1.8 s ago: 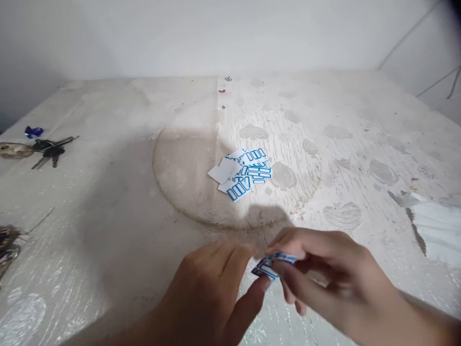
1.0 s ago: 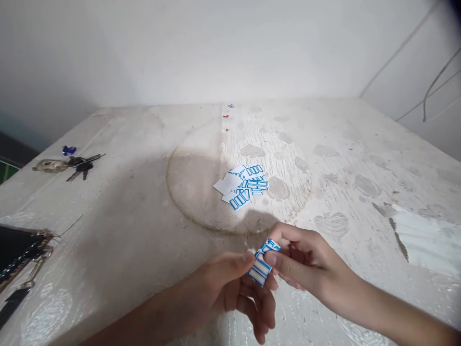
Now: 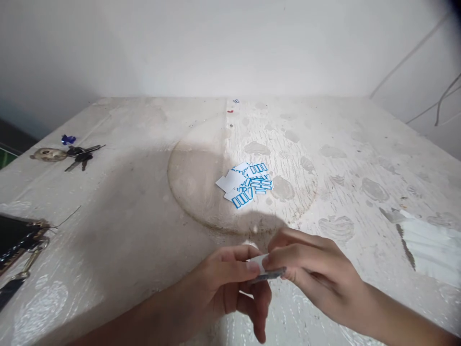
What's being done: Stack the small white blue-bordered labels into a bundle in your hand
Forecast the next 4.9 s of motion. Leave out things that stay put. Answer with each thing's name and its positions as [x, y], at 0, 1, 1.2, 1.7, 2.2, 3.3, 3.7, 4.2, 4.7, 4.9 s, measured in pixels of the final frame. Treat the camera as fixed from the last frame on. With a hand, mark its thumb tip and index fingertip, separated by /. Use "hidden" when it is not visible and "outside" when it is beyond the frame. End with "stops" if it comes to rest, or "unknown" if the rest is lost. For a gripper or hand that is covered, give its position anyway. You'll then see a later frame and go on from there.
bundle of blue-bordered labels: [265, 268] [261, 254] [261, 256] [262, 257] [261, 255] [259, 255] [263, 260] [270, 264] [260, 274] [254, 267]
left hand: [261, 262]/[272, 282] [260, 267]/[261, 247] [259, 272]/[258, 248] [259, 273]/[261, 249] [258, 262]/[255, 259] [257, 255]/[256, 261] [256, 286]/[277, 272] [271, 263]/[288, 279] [259, 259]/[274, 281] [253, 251]/[263, 276]
right hand: [278, 267]/[262, 275] [270, 256]/[263, 245] [270, 258]/[264, 246] [269, 255]/[262, 250] [270, 260]/[263, 262] [267, 264]/[264, 262] [271, 263]/[267, 250] [275, 264]/[264, 241] [267, 268]/[256, 248] [263, 265]/[249, 244]

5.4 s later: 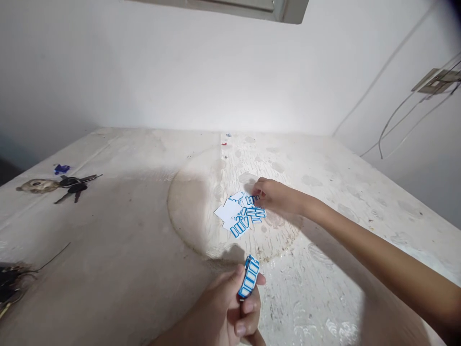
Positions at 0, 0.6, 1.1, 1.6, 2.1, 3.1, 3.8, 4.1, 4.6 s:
bundle of blue-bordered labels: [249, 278] [250, 278] [249, 274] [260, 281] [264, 290] [262, 291] [250, 277] stops
white blue-bordered label: [251, 200] [265, 194] [275, 242] [272, 286] [265, 299] [263, 291] hidden hidden hidden
left hand: [245, 259]/[264, 281] [247, 258]/[264, 280] [248, 263]/[264, 277] [258, 268]/[282, 299] [261, 281]/[278, 310] [256, 280]/[275, 300] [248, 265]/[267, 282] stops
right hand: [257, 201]/[254, 199] [267, 188]/[265, 191] [278, 240]/[274, 233] [277, 274]/[276, 275] [270, 287]/[276, 295] [271, 269]/[258, 243] [257, 202]/[253, 201] [259, 201]/[251, 195] [270, 208]/[263, 211]

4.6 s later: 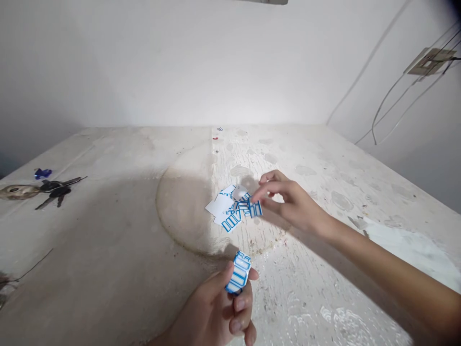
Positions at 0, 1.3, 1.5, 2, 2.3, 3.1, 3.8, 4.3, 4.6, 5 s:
bundle of blue-bordered labels: [238, 273] [244, 277] [244, 277] [249, 283] [260, 278] [261, 291] [244, 282] [238, 271] stops
white blue-bordered label: [247, 192] [245, 278] [244, 278] hidden hidden hidden hidden hidden hidden hidden
left hand: [235, 259]/[257, 274] [244, 268]/[257, 295] [243, 268]/[252, 293] [245, 269]/[257, 309] [261, 293]/[278, 308] [256, 283]/[280, 312] [237, 272]/[260, 302] [235, 269]/[254, 278] [238, 271]/[256, 279] [239, 268]/[256, 273]
right hand: [259, 200]/[251, 204] [252, 264]/[258, 274] [251, 271]/[256, 272] [255, 267]/[252, 247] [265, 265]/[254, 251] [268, 275]/[261, 289] [248, 269]/[234, 273] [231, 192]/[226, 193] [232, 189]/[231, 190] [233, 180]/[235, 184]

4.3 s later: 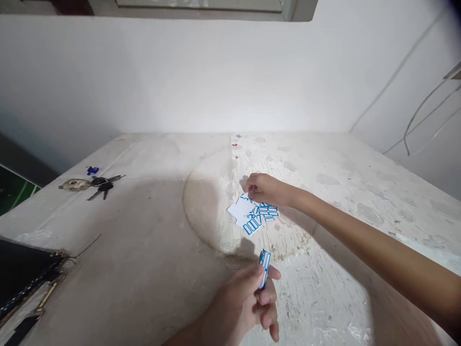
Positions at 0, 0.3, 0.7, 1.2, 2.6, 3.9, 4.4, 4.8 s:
bundle of blue-bordered labels: [264, 269] [265, 272] [263, 269] [258, 263] [280, 300] [274, 283] [273, 278] [274, 278]
white blue-bordered label: [246, 197] [247, 194] [254, 190] [257, 178] [274, 299] [284, 287] [290, 266] [286, 277]
left hand: [262, 266]/[278, 278] [265, 267]/[279, 280] [267, 265]/[279, 275] [259, 257]/[275, 270] [280, 281]/[284, 323] [291, 298]/[295, 319] [290, 294]/[301, 303] [272, 270]/[298, 297]
right hand: [252, 195]/[247, 195] [253, 192]/[252, 193] [254, 184]/[255, 188] [263, 177]/[259, 176] [300, 286]/[270, 285] [295, 271]/[286, 278] [296, 263]/[289, 246] [292, 264]/[290, 263]

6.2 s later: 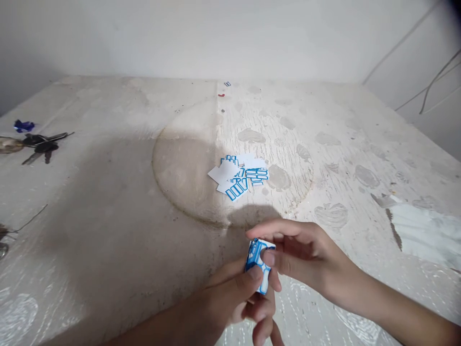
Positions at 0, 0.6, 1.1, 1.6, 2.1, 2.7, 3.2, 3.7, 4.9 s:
bundle of blue-bordered labels: [259, 264] [264, 296] [266, 287] [261, 268] [259, 280] [263, 268] [265, 266] [263, 261] [265, 253]
left hand: [258, 259]/[278, 292] [262, 265]/[284, 343] [272, 275]/[283, 311] [267, 266]/[273, 300] [270, 258]/[276, 295] [257, 257]/[281, 311] [279, 289]/[280, 315] [275, 286]/[262, 280] [274, 273]/[262, 250]
right hand: [264, 255]/[248, 239] [278, 299]/[264, 279] [272, 278]/[265, 280] [267, 267]/[273, 281] [262, 259]/[265, 272] [269, 258]/[257, 254] [275, 259]/[258, 253] [272, 253]/[258, 247] [275, 247]/[258, 235]

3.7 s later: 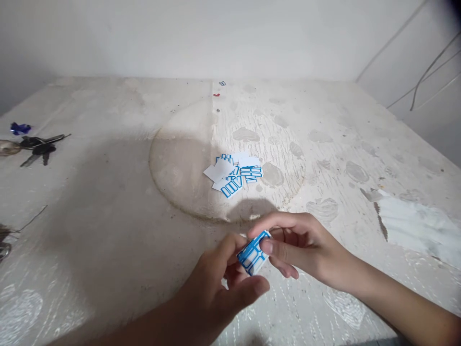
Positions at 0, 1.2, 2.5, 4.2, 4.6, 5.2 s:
bundle of blue-bordered labels: [254, 253] [255, 245] [251, 240] [154, 225] [154, 222] [156, 227]
left hand: [264, 274]/[254, 271] [263, 263]/[253, 243] [246, 244]/[245, 240] [160, 184]/[170, 205] [157, 186]/[164, 203] [160, 189]/[165, 206]
right hand: [262, 244]/[249, 240] [265, 239]/[249, 229] [258, 240]/[250, 231] unknown

